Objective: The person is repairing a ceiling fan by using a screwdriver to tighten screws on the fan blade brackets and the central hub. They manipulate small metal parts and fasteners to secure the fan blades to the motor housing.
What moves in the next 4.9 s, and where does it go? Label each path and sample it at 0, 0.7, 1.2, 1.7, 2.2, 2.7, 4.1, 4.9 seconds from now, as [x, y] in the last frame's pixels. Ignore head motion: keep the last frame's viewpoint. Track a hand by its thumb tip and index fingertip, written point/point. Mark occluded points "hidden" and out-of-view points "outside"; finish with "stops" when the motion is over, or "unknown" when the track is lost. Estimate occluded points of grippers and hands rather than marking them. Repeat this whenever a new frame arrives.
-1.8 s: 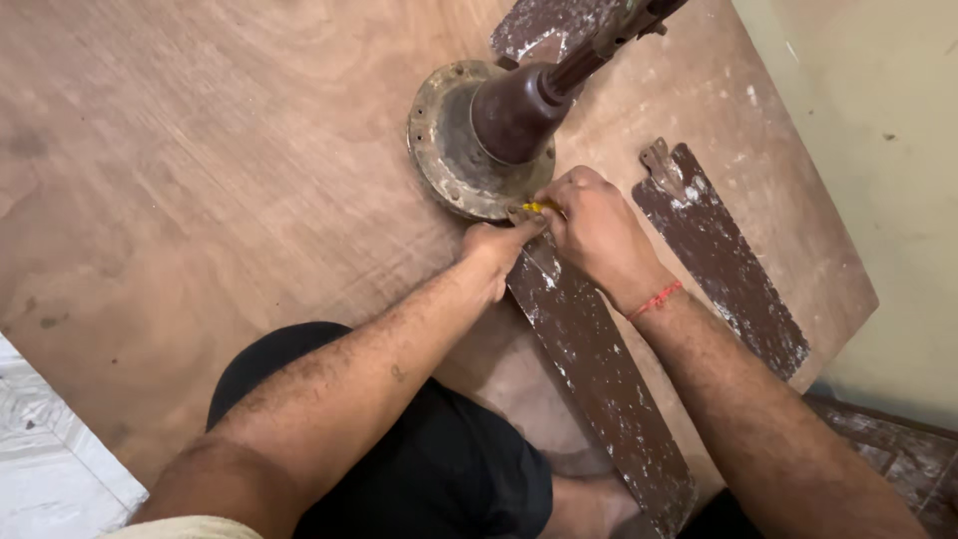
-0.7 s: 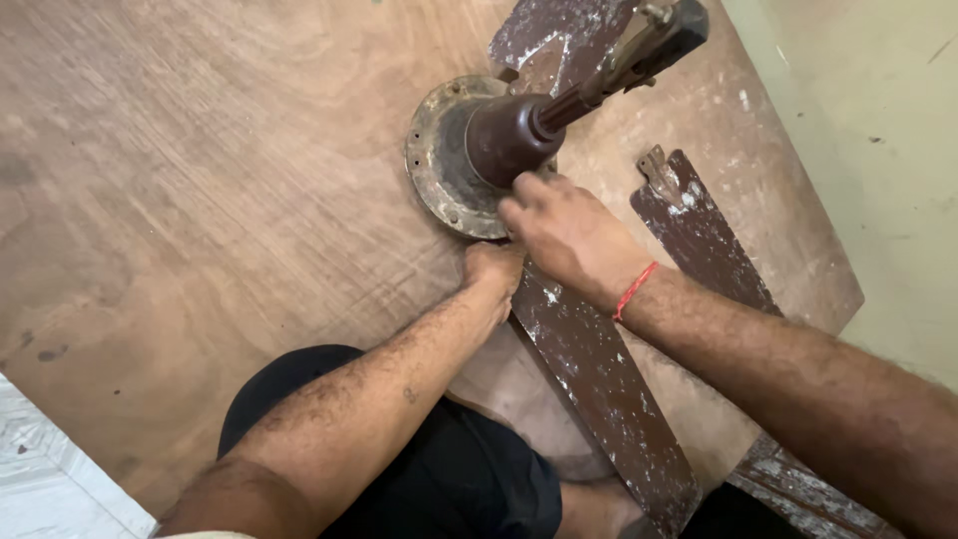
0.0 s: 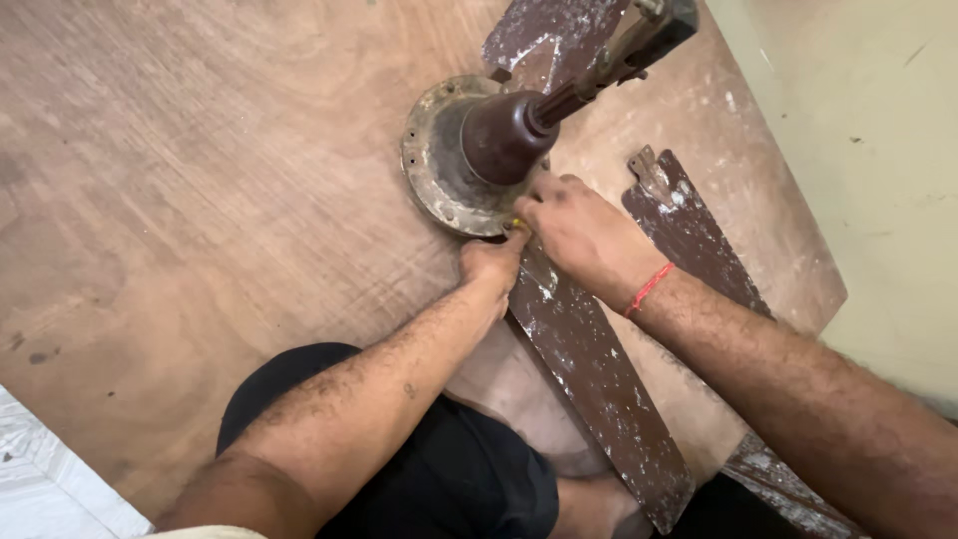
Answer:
yellow screwdriver: [518, 225] [554, 209] [547, 211] [544, 215] [543, 204] [548, 212] [552, 215] [534, 222]
right hand: [550, 222]/[536, 215] [566, 213]/[560, 202] [554, 211]/[571, 212] [548, 210]/[574, 214] [566, 203]/[558, 193] [559, 208]/[571, 206] [562, 212]/[574, 204] [559, 226]/[543, 214]

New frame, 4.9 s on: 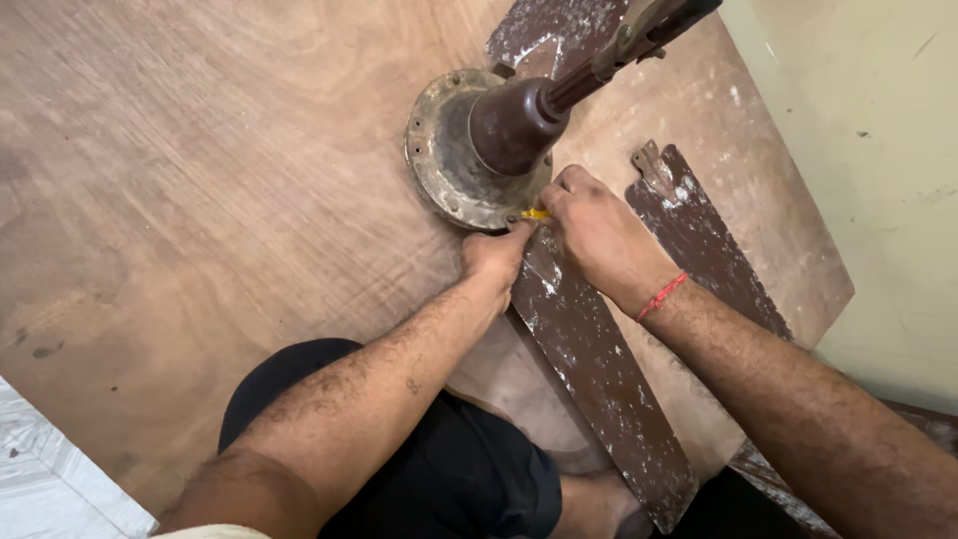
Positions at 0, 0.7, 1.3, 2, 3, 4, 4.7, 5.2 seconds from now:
yellow screwdriver: [537, 214] [533, 214] [538, 218] [533, 211] [533, 213] [551, 205] [590, 244] [616, 268]
brown paint-flecked fan blade: [602, 373] [602, 374] [602, 373] [600, 374] [601, 374] [595, 373] [584, 385] [581, 382]
right hand: [563, 219]/[546, 206] [544, 220]/[544, 206] [557, 218]/[550, 208] [546, 214]/[546, 206] [547, 215]/[546, 203] [574, 219]/[564, 199] [546, 220]/[552, 214] [528, 217]/[531, 213]

